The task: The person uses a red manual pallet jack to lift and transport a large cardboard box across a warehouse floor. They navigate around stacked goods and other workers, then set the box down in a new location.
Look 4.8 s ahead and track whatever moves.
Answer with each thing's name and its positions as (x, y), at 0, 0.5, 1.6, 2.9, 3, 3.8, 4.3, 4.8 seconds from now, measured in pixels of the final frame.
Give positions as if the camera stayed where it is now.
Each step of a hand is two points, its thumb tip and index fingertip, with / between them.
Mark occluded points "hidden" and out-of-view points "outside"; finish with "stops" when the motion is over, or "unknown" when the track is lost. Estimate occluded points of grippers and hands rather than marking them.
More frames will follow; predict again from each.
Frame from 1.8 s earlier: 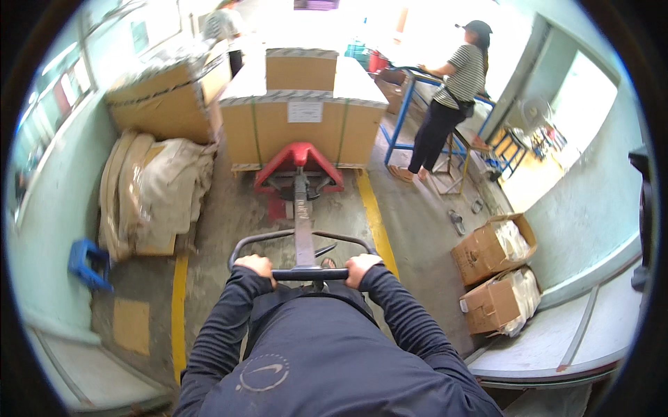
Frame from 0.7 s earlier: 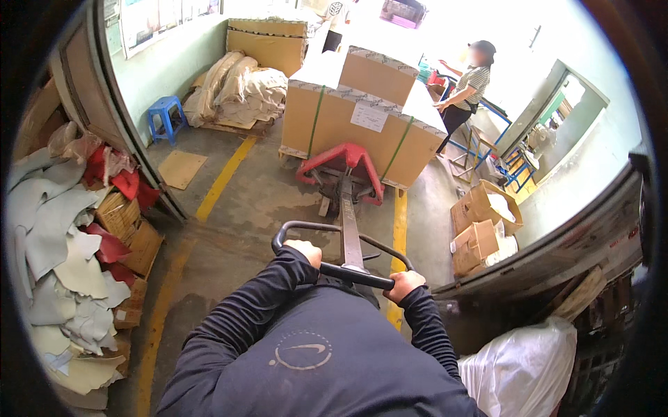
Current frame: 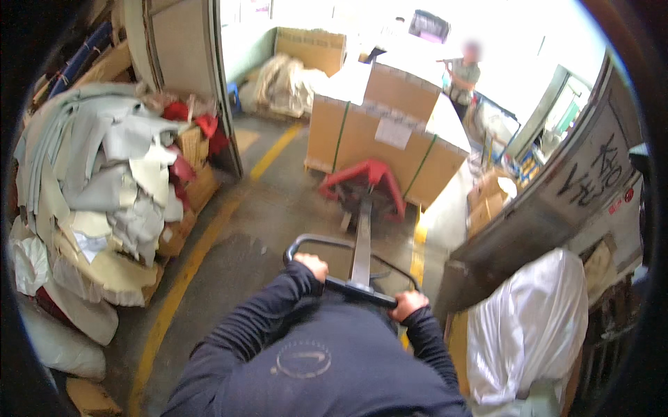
red manual pallet jack: (365, 198) (316, 264) outside hidden hidden hidden hidden hidden
large strapped cardboard box stack: (388, 127) (353, 163) hidden hidden hidden hidden hidden hidden
left hand: (321, 277)/(318, 274) (235, 357)/(237, 348) unknown
right hand: (393, 312)/(397, 303) (336, 404)/(341, 397) unknown

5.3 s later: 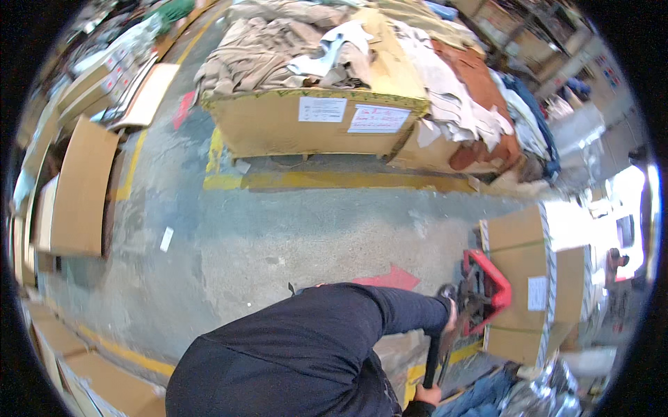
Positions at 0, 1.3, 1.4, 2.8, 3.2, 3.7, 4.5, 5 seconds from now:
red manual pallet jack: (478, 297) (177, 369) (153, 372) (55, 332) hidden hidden hidden hidden
large strapped cardboard box stack: (541, 287) outside outside (52, 332) hidden hidden hidden hidden
left hand: (436, 330)/(435, 326) (98, 287)/(101, 279) (86, 292)/(86, 282) unknown

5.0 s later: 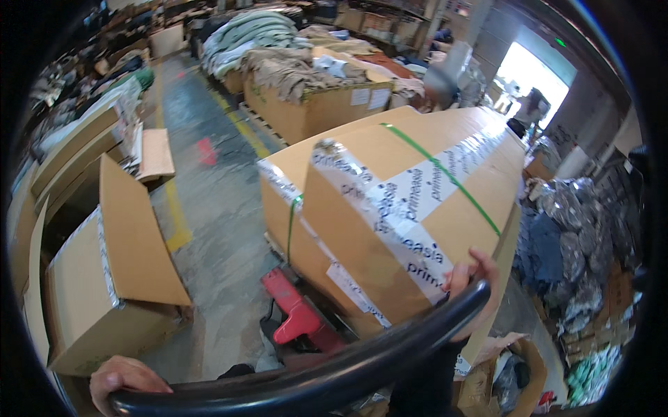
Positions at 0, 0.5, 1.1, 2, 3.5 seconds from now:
red manual pallet jack: (301, 321) (281, 325) (243, 273) (291, 262) (358, 175)
large strapped cardboard box stack: (391, 224) (375, 284) (311, 243) (358, 251) (400, 188)
left hand: outside/(101, 358) (157, 230)/(141, 215) (207, 113)/(203, 103) unknown
right hand: (458, 265)/(468, 253) (404, 163)/(413, 164) (425, 143)/(437, 148) (396, 164)/(408, 162) (444, 121)/(452, 122)

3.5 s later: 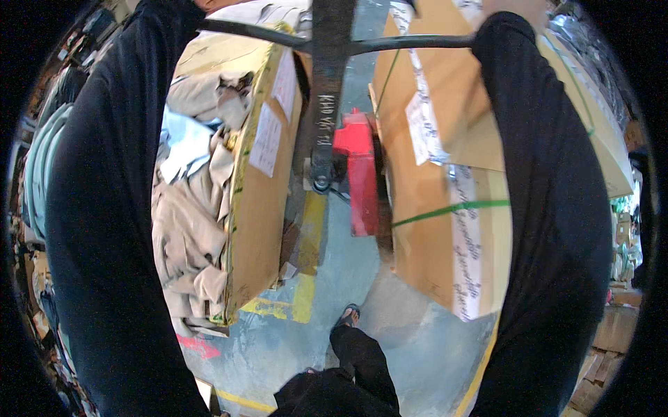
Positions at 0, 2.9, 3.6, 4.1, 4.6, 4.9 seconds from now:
red manual pallet jack: (342, 162) outside (396, 11) outside outside outside
large strapped cardboard box stack: (459, 151) (428, 3) (421, 11) outside outside outside
left hand: outside (350, 28)/(348, 32) (306, 17)/(302, 20) outside outside outside

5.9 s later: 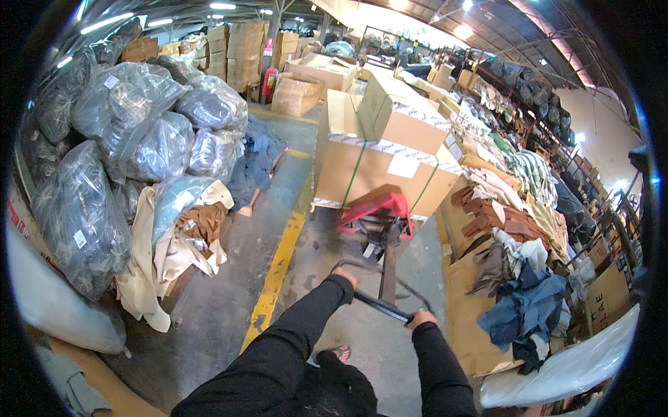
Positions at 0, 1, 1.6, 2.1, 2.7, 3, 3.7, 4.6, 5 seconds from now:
red manual pallet jack: (384, 229) (368, 259) (395, 334) (358, 370) outside (412, 393) (469, 360) (362, 327) (362, 273)
large strapped cardboard box stack: (388, 148) (383, 167) (439, 247) (404, 266) (400, 292) (457, 294) (497, 278) (399, 268) (399, 222)
left hand: (350, 302)/(349, 292) (279, 317)/(285, 306) (297, 396)/(297, 380) outside (384, 354)/(358, 328) (377, 260)/(362, 239) outside (214, 182)/(211, 158) unknown
right hand: (409, 325)/(412, 320) (348, 363)/(351, 359) (381, 415)/(381, 408) outside (550, 361)/(539, 362) (551, 265)/(540, 262) (536, 245)/(519, 253) (446, 147)/(447, 141) unknown

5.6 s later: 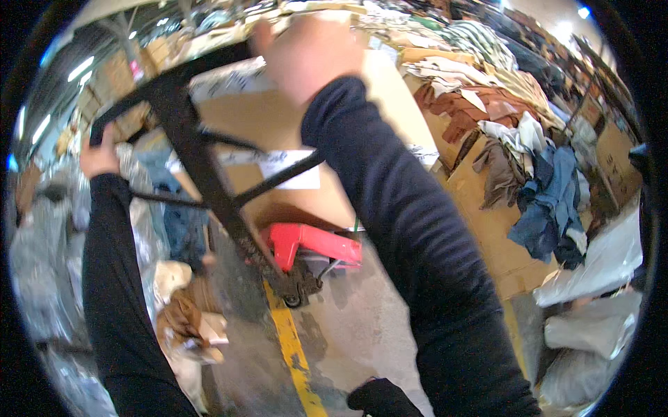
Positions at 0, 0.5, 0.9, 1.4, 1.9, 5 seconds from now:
red manual pallet jack: (287, 259) (288, 196) (285, 155) (310, 119) (332, 92) (350, 80)
large strapped cardboard box stack: (308, 146) (318, 97) (300, 89) (320, 70) (336, 50) (320, 39)
left hand: (108, 129)/(100, 136) (158, 79)/(156, 84) (223, 37)/(218, 39) (265, 14)/(262, 21) (294, 10)/(291, 14) (311, 150)/(307, 153)
right hand: (256, 27)/(292, 50) (268, 17)/(295, 32) (303, 4)/(328, 13) outside/(352, 4) outside/(369, 3) (471, 109)/(473, 114)

